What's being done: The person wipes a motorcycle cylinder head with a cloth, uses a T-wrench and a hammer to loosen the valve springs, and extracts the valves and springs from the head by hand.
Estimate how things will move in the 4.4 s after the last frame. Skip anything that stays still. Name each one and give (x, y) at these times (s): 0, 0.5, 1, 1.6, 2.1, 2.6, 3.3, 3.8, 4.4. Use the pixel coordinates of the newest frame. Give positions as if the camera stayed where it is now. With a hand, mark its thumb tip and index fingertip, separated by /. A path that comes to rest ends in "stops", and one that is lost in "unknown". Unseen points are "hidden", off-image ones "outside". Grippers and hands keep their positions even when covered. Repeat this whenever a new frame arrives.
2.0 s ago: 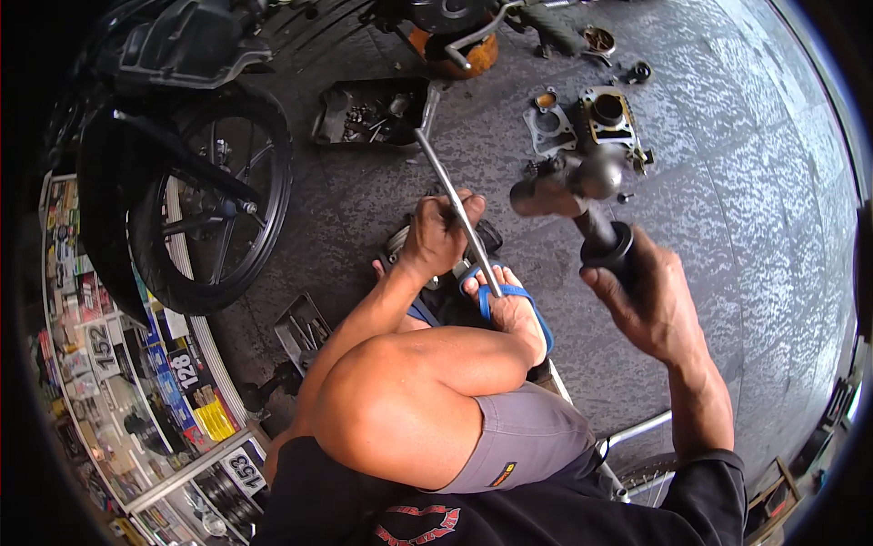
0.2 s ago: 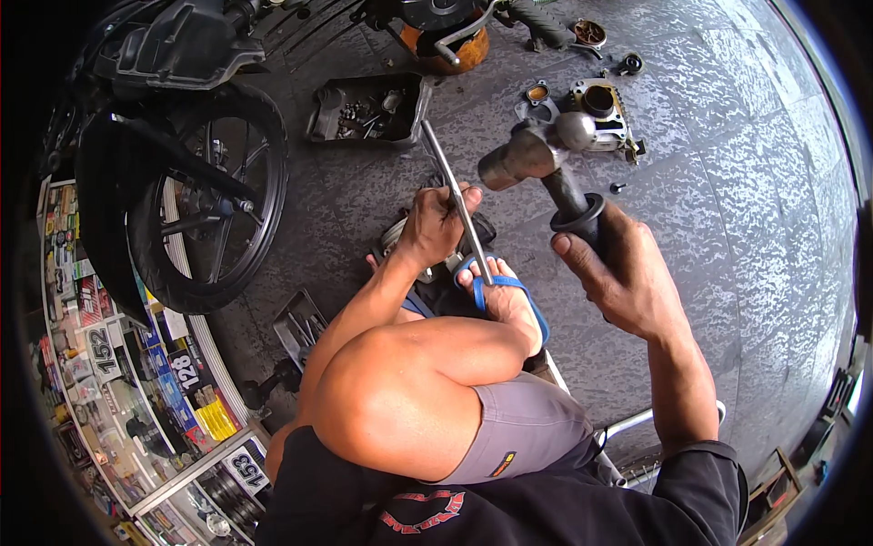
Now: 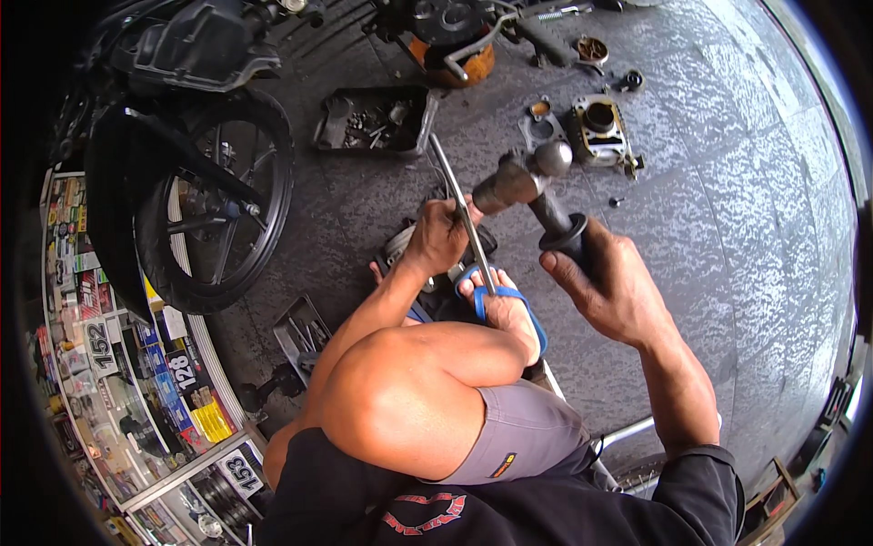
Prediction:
ball-peen hammer: (548, 212) (532, 204) (612, 238) (578, 220) (547, 191) (622, 243) (612, 296) hidden hidden
steel T-wrench: (462, 212) (465, 209) (448, 200) (461, 218) (466, 211) (453, 191) (343, 308) (318, 336) (282, 387)
left hand: (481, 208)/(470, 220) (480, 208)/(464, 225) (471, 191)/(456, 219) (479, 204)/(464, 224) (478, 208)/(466, 225) (477, 177)/(461, 209) (335, 285)/(322, 288) (327, 356)/(330, 367) (356, 294)/(370, 280)
right hand: (550, 255)/(575, 255) (545, 246)/(562, 237) (601, 256)/(607, 267) (572, 257)/(586, 261) (550, 237)/(560, 224) (618, 271)/(630, 263) (606, 277)/(622, 260) (644, 305)/(646, 305) (382, 321)/(383, 305)

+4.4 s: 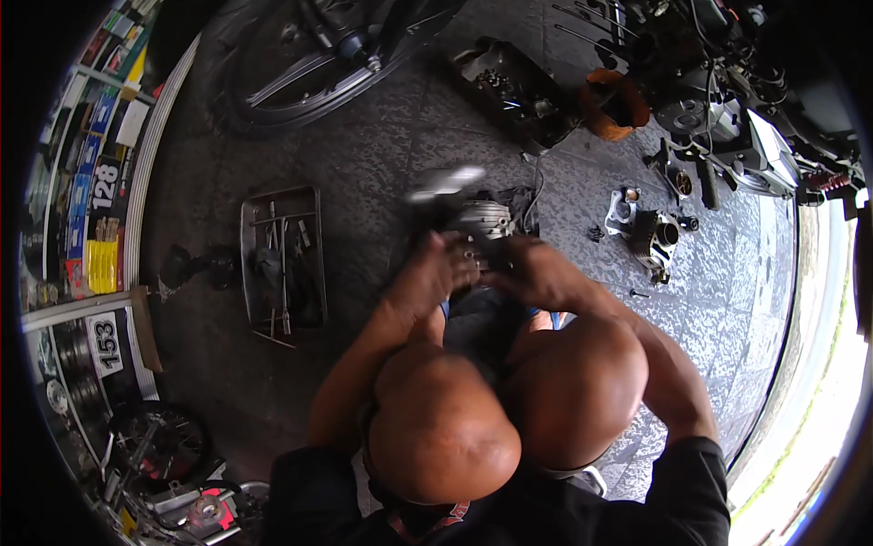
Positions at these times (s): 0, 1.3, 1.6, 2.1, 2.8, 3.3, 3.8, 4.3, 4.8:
finned aluminium cylinder head: (483, 229) (486, 230) (490, 231) (503, 239) (535, 235) (513, 217) (493, 218) (508, 216) (506, 218)
coiled valve spring: hidden hidden hidden hidden (535, 242) (562, 235) (585, 228) stops
left hand: (443, 231)/(460, 225) (411, 240)/(410, 212) (468, 269)/(462, 196) (520, 285)/(544, 229) (539, 253)/(539, 196) (516, 235)/(513, 173) (497, 236)/(481, 170) (508, 245)/(490, 174) (508, 250)/(475, 172)
right hand: (498, 284)/(490, 265) (514, 245)/(510, 241) (529, 239)/(521, 239) (505, 232)/(488, 237) (529, 227)/(517, 231) (571, 241)/(574, 230) (534, 241)/(533, 233) (549, 240)/(555, 239) (552, 239)/(532, 250)

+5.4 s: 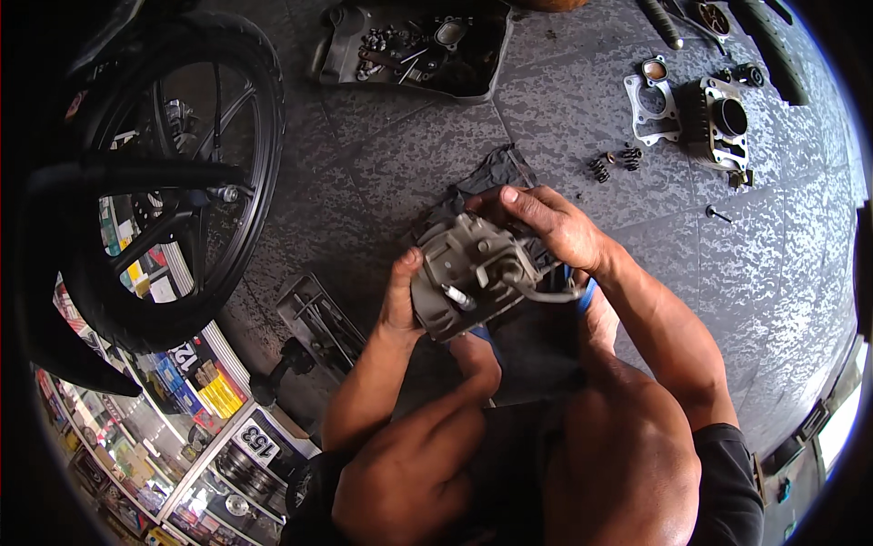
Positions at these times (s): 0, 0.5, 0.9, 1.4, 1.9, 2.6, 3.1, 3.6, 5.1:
finned aluminium cylinder head: (472, 273) (457, 254) (442, 242) (412, 236) (388, 264) (473, 246) (487, 241) (477, 228) (477, 228)
engine valve: hidden hidden (466, 261) (514, 248) hidden hidden hidden (586, 251) (634, 259)
left hand: (413, 246)/(469, 223) (384, 239)/(445, 211) (366, 240)/(429, 204) (358, 243)/(405, 212) (384, 251)/(432, 235) (444, 239)/(502, 235) (458, 235)/(498, 237) (415, 223)/(428, 223) (616, 229)/(615, 226)
right hand: (505, 189)/(476, 214) (572, 163)/(561, 168) (481, 277)/(476, 249) (530, 227)/(520, 215) (491, 210)/(475, 216) (513, 194)/(497, 216) (557, 188)/(542, 182) (603, 218)/(577, 198) (636, 230)/(618, 231)

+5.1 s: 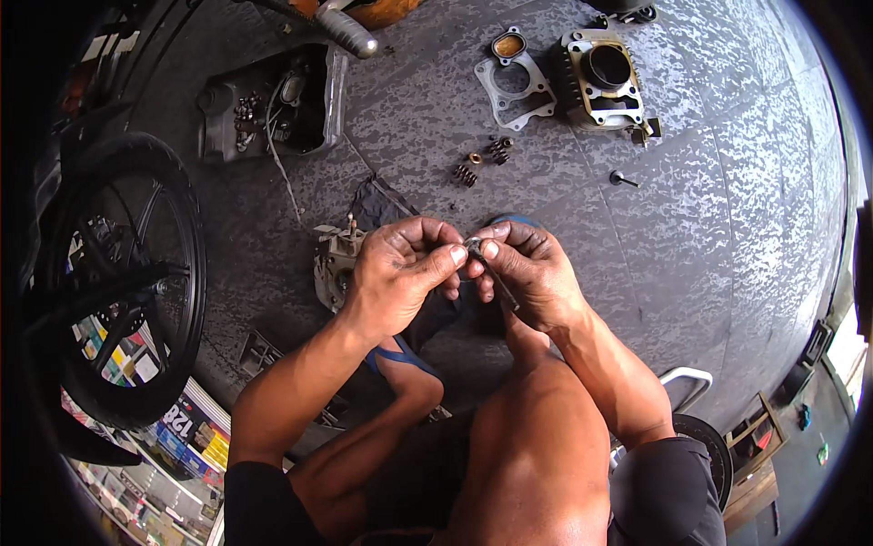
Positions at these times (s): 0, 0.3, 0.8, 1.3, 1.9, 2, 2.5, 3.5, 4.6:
engine valve: (491, 272) (473, 258) (500, 270) (524, 276) (500, 318) (495, 320) (483, 275) (430, 256) (334, 248)
left hand: (457, 248)/(461, 243) (449, 246)/(458, 252) (460, 255)/(467, 268) (467, 269)/(479, 275) (470, 292)/(475, 279) (468, 290)/(473, 275) (477, 294)/(482, 286) (430, 266)/(440, 264) (336, 254)/(339, 239)
right hand: (486, 240)/(471, 245) (493, 247)/(473, 259) (506, 257)/(485, 263) (509, 270)/(498, 276) (498, 286)/(490, 288) (499, 288)/(491, 286) (498, 286)/(502, 269) (586, 211)/(596, 207) (554, 231)/(552, 198)

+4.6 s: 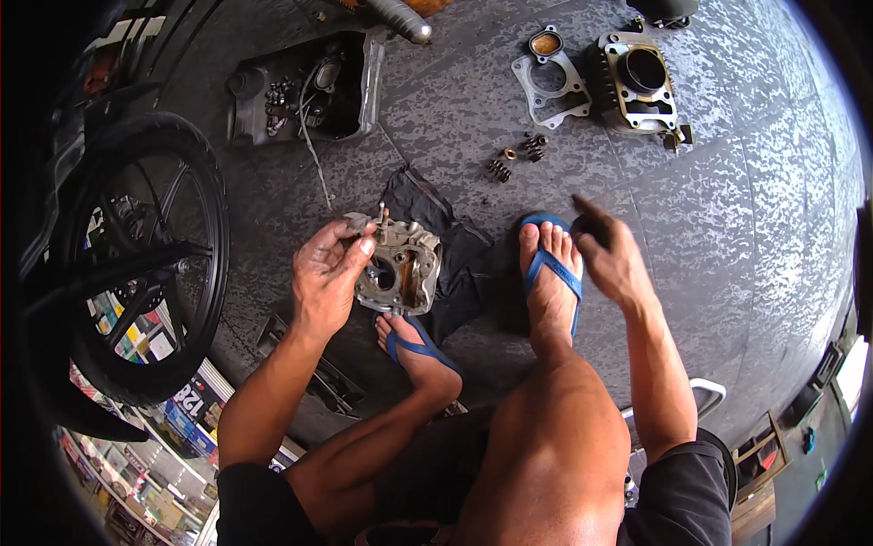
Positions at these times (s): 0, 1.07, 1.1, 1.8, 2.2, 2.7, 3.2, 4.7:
engine valve: (366, 235) (330, 252) (330, 251) (349, 254) (348, 253) (355, 250) stops
left hand: (368, 242)/(371, 226) (348, 252)/(345, 243) (348, 252)/(344, 243) (361, 254)/(357, 243) (361, 253)/(359, 241) (359, 256)/(356, 238) stops
right hand: (585, 232)/(584, 200) (442, 284)/(433, 266) (442, 284)/(433, 266) (431, 284)/(423, 266) (396, 285)/(400, 260) (419, 282)/(412, 252) (471, 271)/(476, 243) (461, 242)/(452, 217)

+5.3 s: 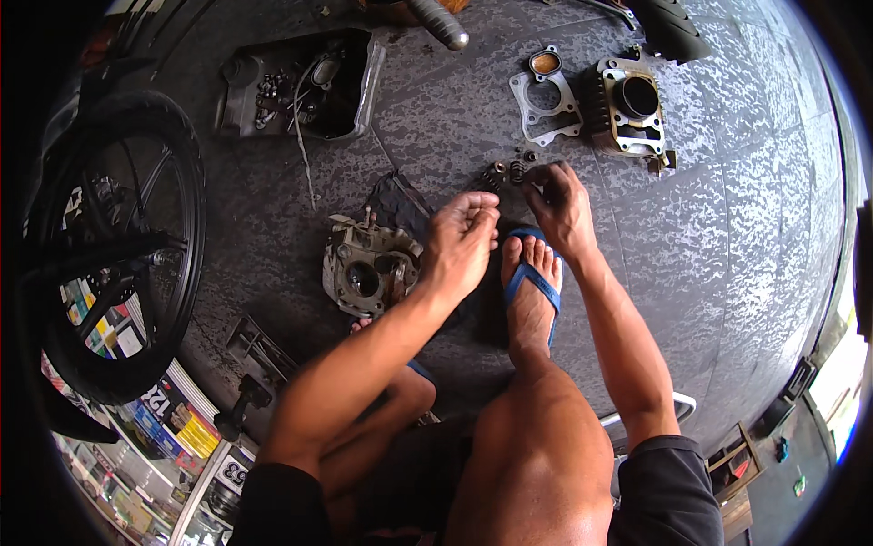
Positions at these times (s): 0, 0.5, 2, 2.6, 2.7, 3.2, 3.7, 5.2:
coiled valve spring: (517, 172) hidden (507, 226) (512, 227) (513, 228) hidden hidden (461, 223)
left hand: (495, 210)/(499, 200) (490, 237)/(490, 227) (495, 228)/(498, 219) (502, 226)/(507, 231) (502, 227)/(507, 231) (499, 234)/(510, 260) (495, 233)/(501, 261) (440, 181)/(450, 242)
right hand: (533, 193)/(534, 172) (521, 206)/(531, 172) (526, 230)/(527, 223) (527, 236)/(528, 227) (528, 235)/(528, 226) (518, 253)/(514, 249) (510, 257)/(510, 257) (544, 264)/(547, 263)

